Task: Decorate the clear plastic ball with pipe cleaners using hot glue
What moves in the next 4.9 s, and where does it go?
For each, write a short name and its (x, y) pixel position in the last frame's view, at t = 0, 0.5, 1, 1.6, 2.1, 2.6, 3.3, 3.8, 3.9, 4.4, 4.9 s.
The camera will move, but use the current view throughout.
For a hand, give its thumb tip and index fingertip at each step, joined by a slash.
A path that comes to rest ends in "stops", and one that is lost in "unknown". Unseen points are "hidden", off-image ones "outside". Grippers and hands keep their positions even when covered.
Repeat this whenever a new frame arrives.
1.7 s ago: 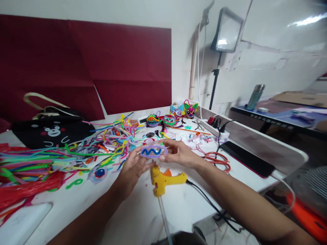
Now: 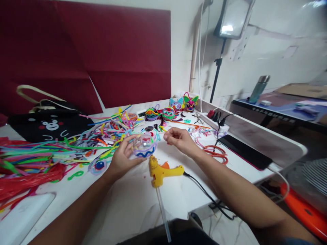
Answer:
clear plastic ball with blue and lilac trim: (144, 146) (144, 147) (150, 152) (151, 152) (151, 151) (150, 152) (150, 150) (152, 150) (151, 149) (146, 150) (142, 147)
left hand: (147, 159)/(137, 137) (147, 160)/(139, 137) (151, 165)/(145, 141) (150, 164)/(145, 140) (138, 147)/(143, 144) (141, 149)/(143, 148) (141, 146)/(141, 143) (142, 146)/(144, 142) (142, 147)/(143, 143) (137, 147)/(138, 144) (132, 145)/(133, 141)
right hand: (164, 138)/(166, 138) (162, 137)/(166, 143) (159, 144)/(158, 144) (162, 145)/(157, 137) (163, 145)/(157, 136) (161, 145)/(157, 138) (162, 143)/(158, 137) (164, 142)/(159, 135) (163, 142)/(158, 135) (162, 139)/(159, 137) (163, 137)/(163, 138)

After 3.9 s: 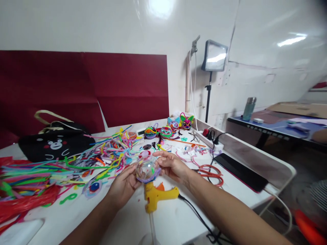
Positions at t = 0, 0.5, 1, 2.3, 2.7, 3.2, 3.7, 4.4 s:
clear plastic ball with blue and lilac trim: (147, 169) (141, 170) (136, 168) (133, 166) (133, 165) (132, 165) (133, 165) (133, 169)
left hand: (139, 167)/(140, 163) (134, 167)/(135, 164) (130, 165)/(131, 161) (126, 164)/(128, 160) (126, 165)/(128, 160) (125, 164)/(128, 160) (126, 165)/(128, 159) (127, 169)/(130, 164)
right hand: (158, 163)/(154, 156) (157, 159)/(155, 157) (159, 157)/(159, 158) (158, 163)/(156, 164) (157, 164)/(156, 164) (157, 163)/(156, 164) (159, 161)/(158, 162) (160, 157)/(160, 158)

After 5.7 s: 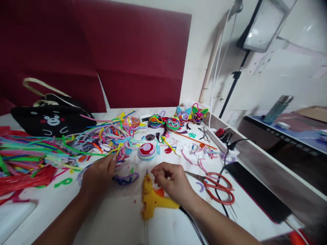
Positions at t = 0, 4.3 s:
left hand: (114, 159)/(115, 157) outside/(24, 100)
right hand: (155, 174)/(151, 177) (147, 225)/(144, 225)

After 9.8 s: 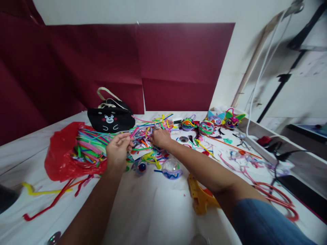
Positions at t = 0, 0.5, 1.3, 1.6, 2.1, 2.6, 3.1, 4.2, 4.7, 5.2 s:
hot pink pipe cleaner: hidden hidden (152, 132) (168, 134) (185, 151) (193, 160) (195, 163) stops
left hand: (133, 138)/(130, 135) (130, 145)/(128, 143) (132, 147)/(131, 145) (139, 147)/(139, 147) (180, 153)/(180, 151) (188, 161)/(189, 161) (190, 169)/(192, 170) (190, 168)/(190, 171) (186, 168)/(188, 168) (191, 169)/(192, 172)
right hand: (151, 138)/(154, 136) (148, 140)/(151, 137) (161, 133)/(160, 133) (179, 135)/(178, 138) (194, 153)/(193, 157) (204, 161)/(203, 165) (200, 158)/(200, 161) (199, 160)/(200, 164) (200, 170)/(199, 172) (199, 164)/(199, 169)

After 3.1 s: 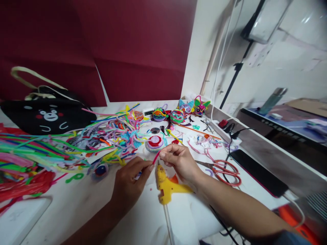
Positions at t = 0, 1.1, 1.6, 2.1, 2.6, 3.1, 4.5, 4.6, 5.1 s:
right hand: (159, 153)/(161, 155) (159, 156)/(161, 158) (163, 164)/(163, 167) (160, 159)/(160, 164) (158, 160)/(158, 162) (162, 165)/(161, 170) (158, 164)/(158, 168) stops

